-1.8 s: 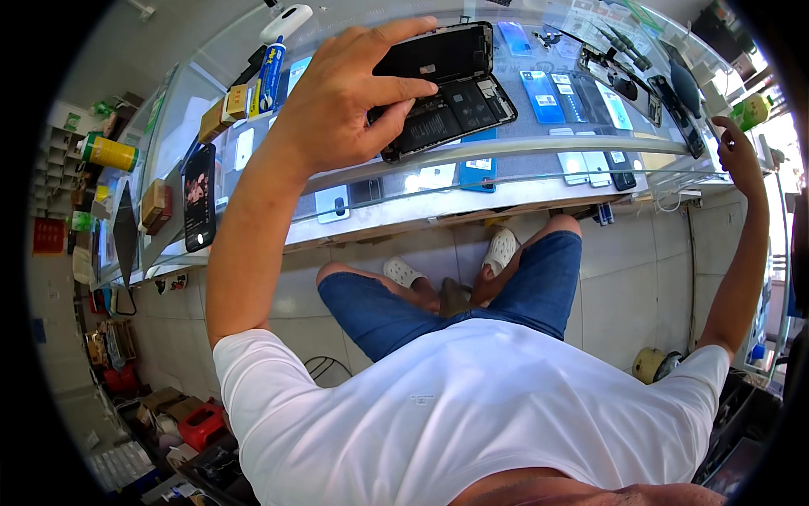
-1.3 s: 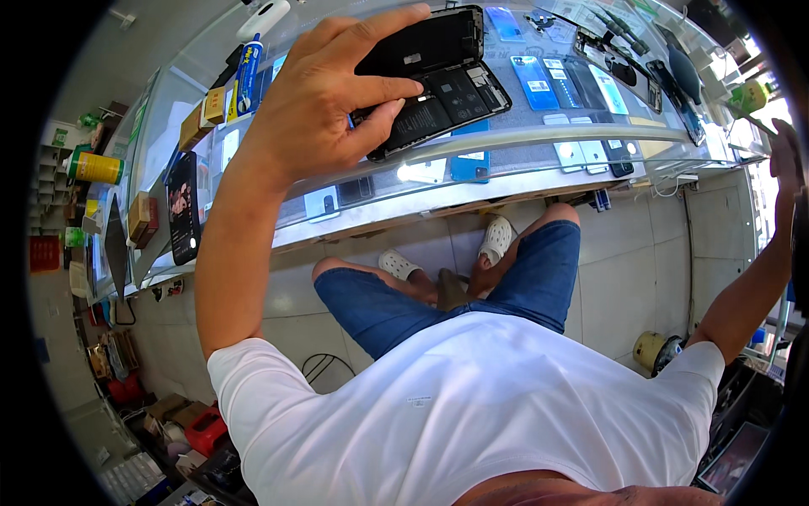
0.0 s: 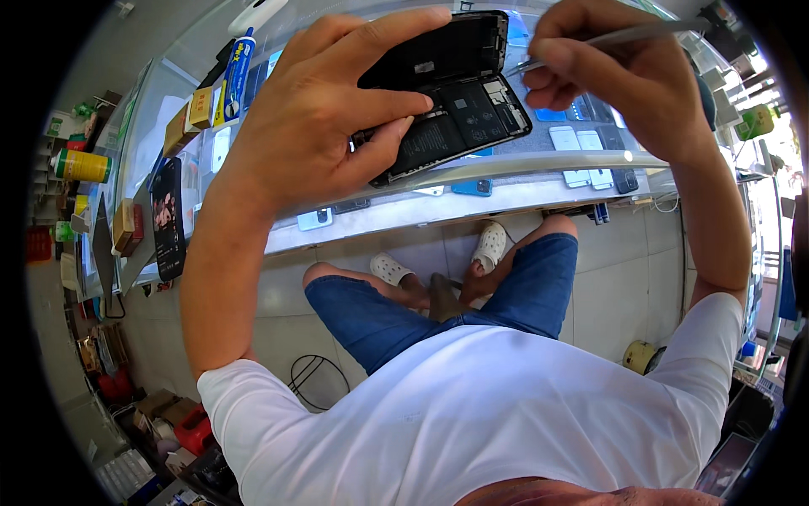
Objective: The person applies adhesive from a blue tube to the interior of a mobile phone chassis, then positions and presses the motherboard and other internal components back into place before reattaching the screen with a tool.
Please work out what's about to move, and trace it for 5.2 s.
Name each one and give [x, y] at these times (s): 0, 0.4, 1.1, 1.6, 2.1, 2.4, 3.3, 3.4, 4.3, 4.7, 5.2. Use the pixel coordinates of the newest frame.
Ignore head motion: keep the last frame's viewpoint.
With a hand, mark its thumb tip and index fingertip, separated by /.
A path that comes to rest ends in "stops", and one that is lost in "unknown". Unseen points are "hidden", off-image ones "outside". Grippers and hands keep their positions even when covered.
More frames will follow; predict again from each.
black smartphone: [445, 91] [434, 101] [432, 98] [430, 97] [428, 95] [427, 94] [428, 93] [428, 95] [433, 96] [428, 95] [425, 99]
metal tweezers: [604, 40] [528, 64] [525, 72] [519, 71] [524, 78] [522, 76] [524, 77] [525, 77] [662, 99] [531, 34] [540, 44]
left hand: [397, 117]/[433, 103] [384, 130]/[422, 104] stops
right hand: [560, 59]/[544, 62] [460, 89]/[460, 95] [458, 101]/[457, 103] [454, 100]/[452, 104] [454, 104]/[450, 105] [453, 100]/[449, 103] [455, 99]/[451, 100] [455, 99]/[451, 100] [540, 38]/[517, 11] [473, 26]/[462, 6] [479, 32]/[464, 14]

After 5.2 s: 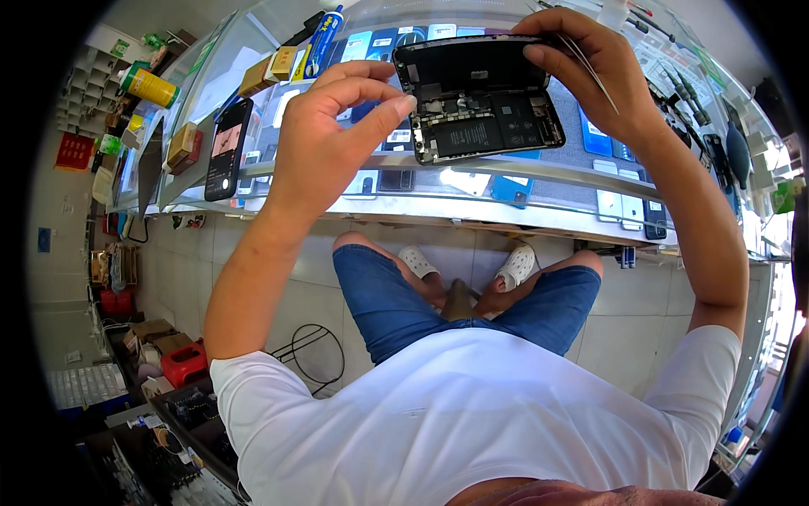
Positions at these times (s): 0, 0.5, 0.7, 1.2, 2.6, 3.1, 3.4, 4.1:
metal tweezers: [588, 71] [593, 72] [598, 76] [597, 81] [489, 107] [488, 117] [480, 132] [473, 151]
left hand: [399, 111]/[398, 102] [416, 114]/[416, 98] [412, 116]/[417, 97] [419, 119]/[419, 105] [417, 117]/[425, 99] [415, 118]/[427, 97] [413, 125]/[422, 103] [414, 133]/[416, 114]
right hand: [537, 51]/[527, 34] [538, 53]/[529, 37] [539, 54]/[530, 38] [541, 55]/[529, 32] [469, 117]/[464, 101] [468, 120]/[459, 101] [463, 118]/[455, 105] [472, 134]/[455, 113]

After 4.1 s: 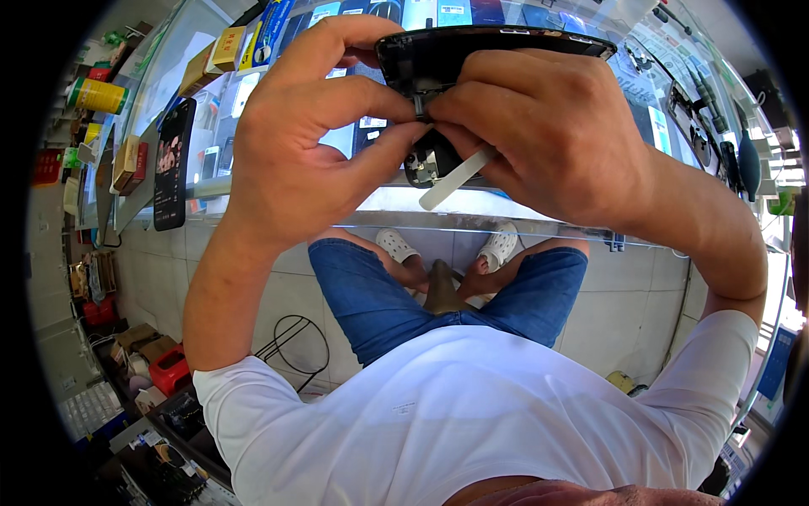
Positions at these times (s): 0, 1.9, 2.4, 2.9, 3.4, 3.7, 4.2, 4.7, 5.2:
black smartphone: [487, 91] [483, 110] [478, 106] [482, 102] [484, 100] [487, 99] [492, 99] [502, 110] [498, 105]
metal tweezers: [478, 161] [512, 190] [499, 199] [510, 204] [505, 205] [512, 196] [515, 192] [724, 144] [576, 203]
left hand: [398, 136]/[401, 112] [387, 147]/[408, 122] [390, 136]/[397, 118] [396, 131]/[391, 116] [397, 130]/[390, 115] [400, 125]/[388, 114] [412, 116]/[386, 109] [396, 66]/[393, 71] [392, 60]/[379, 76]
right hand: [475, 136]/[456, 111] [503, 160]/[465, 124] [517, 151]/[482, 126] [520, 161]/[480, 123] [517, 156]/[486, 128] [513, 151]/[484, 124] [516, 156]/[505, 141] [668, 89]/[650, 58] [551, 165]/[539, 128]

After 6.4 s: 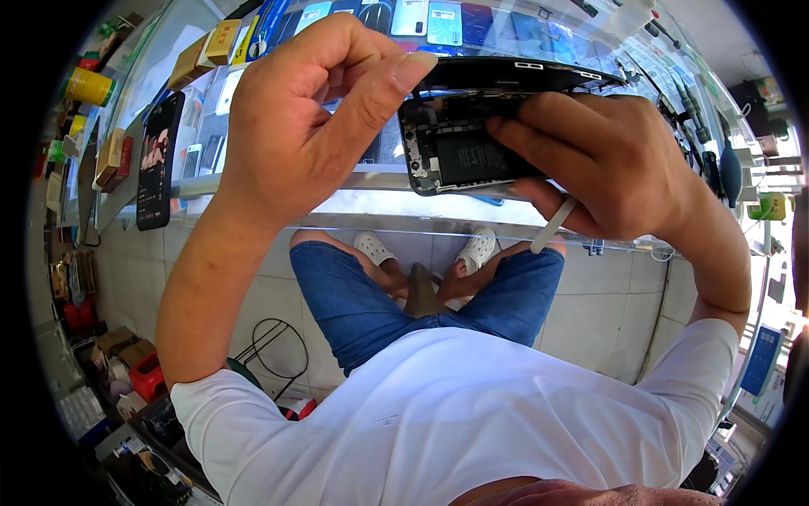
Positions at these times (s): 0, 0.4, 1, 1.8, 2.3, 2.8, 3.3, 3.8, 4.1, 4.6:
black smartphone: [488, 118] [493, 117] [471, 119] [471, 127] [476, 131] [506, 129] [492, 127] [487, 122] [487, 121] [501, 124]
metal tweezers: [561, 215] [556, 218] [507, 213] [494, 215] [504, 209] [713, 84] [756, 161] [740, 193] [733, 179] hidden
left hand: [402, 78]/[393, 81] [406, 78]/[382, 89] [381, 88]/[361, 100] [392, 110]/[361, 115] [400, 116]/[380, 105] [414, 153]/[432, 79] [404, 179]/[452, 82] [410, 172]/[457, 68] [417, 169]/[459, 63] [433, 171]/[465, 54]
right hand: [539, 183]/[511, 126] [539, 188]/[532, 150] [517, 187]/[526, 164] [513, 191]/[512, 165] [513, 182]/[504, 149] [680, 71]/[669, 56] [755, 170]/[749, 153] [745, 213]/[743, 198] [738, 203]/[738, 186] [622, 183]/[615, 128]

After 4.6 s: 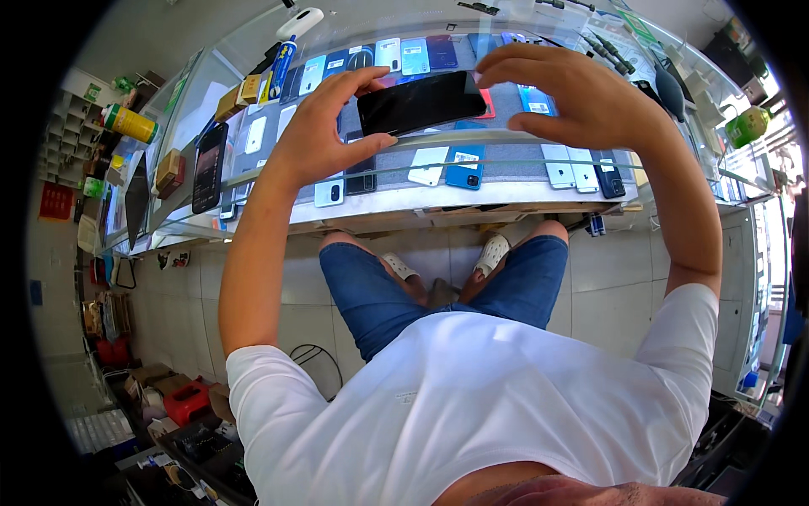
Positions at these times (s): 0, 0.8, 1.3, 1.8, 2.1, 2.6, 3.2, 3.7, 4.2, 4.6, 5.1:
black smartphone: [421, 104] [414, 94] [415, 88] [413, 87] [413, 91] [419, 110] [418, 103] [394, 51] [414, 40] [411, 47] [406, 43]
left hand: [386, 143]/[387, 70] [341, 73]/[361, 67] [336, 70]/[353, 71] [335, 72]/[351, 77] [337, 76]/[352, 74] [381, 149]/[391, 86] [378, 135]/[378, 58] [397, 58]/[390, 31] [413, 62]/[413, 16] [415, 60]/[416, 28] [422, 49]/[406, 27]
right hand: [518, 114]/[495, 78] [439, 52]/[447, 61] [435, 41]/[450, 57] [447, 19]/[451, 60] [447, 28]/[451, 63] [459, 128]/[421, 71] [460, 117]/[432, 75] [456, 87]/[426, 47] [478, 81]/[433, 38] [481, 85]/[432, 39] [462, 86]/[420, 36]

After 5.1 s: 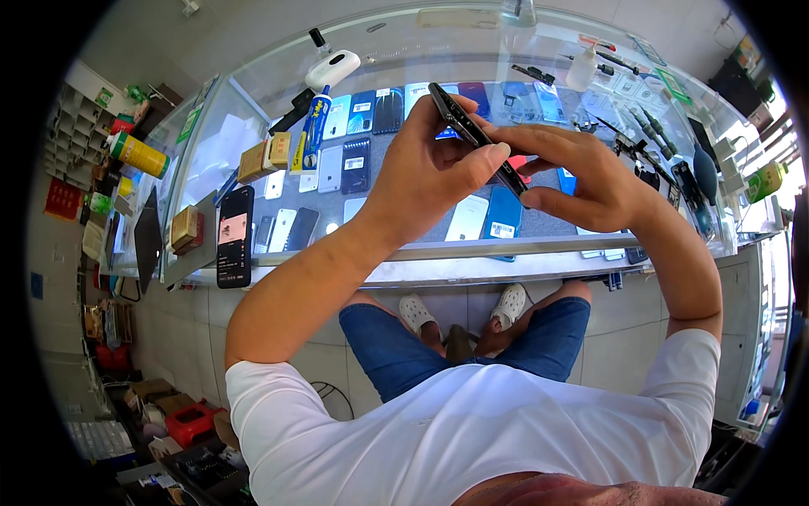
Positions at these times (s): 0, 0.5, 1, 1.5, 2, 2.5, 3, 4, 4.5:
black smartphone: [478, 137] [457, 111] [462, 121] [471, 121] [443, 116] [427, 111] [430, 116] [444, 119] [474, 140]
left hand: [502, 154]/[473, 110] [484, 153]/[448, 96] [484, 151]/[433, 86] [473, 141]/[437, 84] [469, 138]/[414, 83] [467, 128]/[410, 87] [393, 85]/[420, 89] [407, 87]/[439, 95] [451, 134]/[467, 101]
right hand: [534, 196]/[495, 131] [526, 136]/[525, 115] [517, 143]/[531, 137] [507, 150]/[539, 149] [546, 202]/[552, 193] [535, 329]/[517, 339] [544, 236]/[530, 235] [518, 176]/[491, 129] [556, 193]/[507, 152]

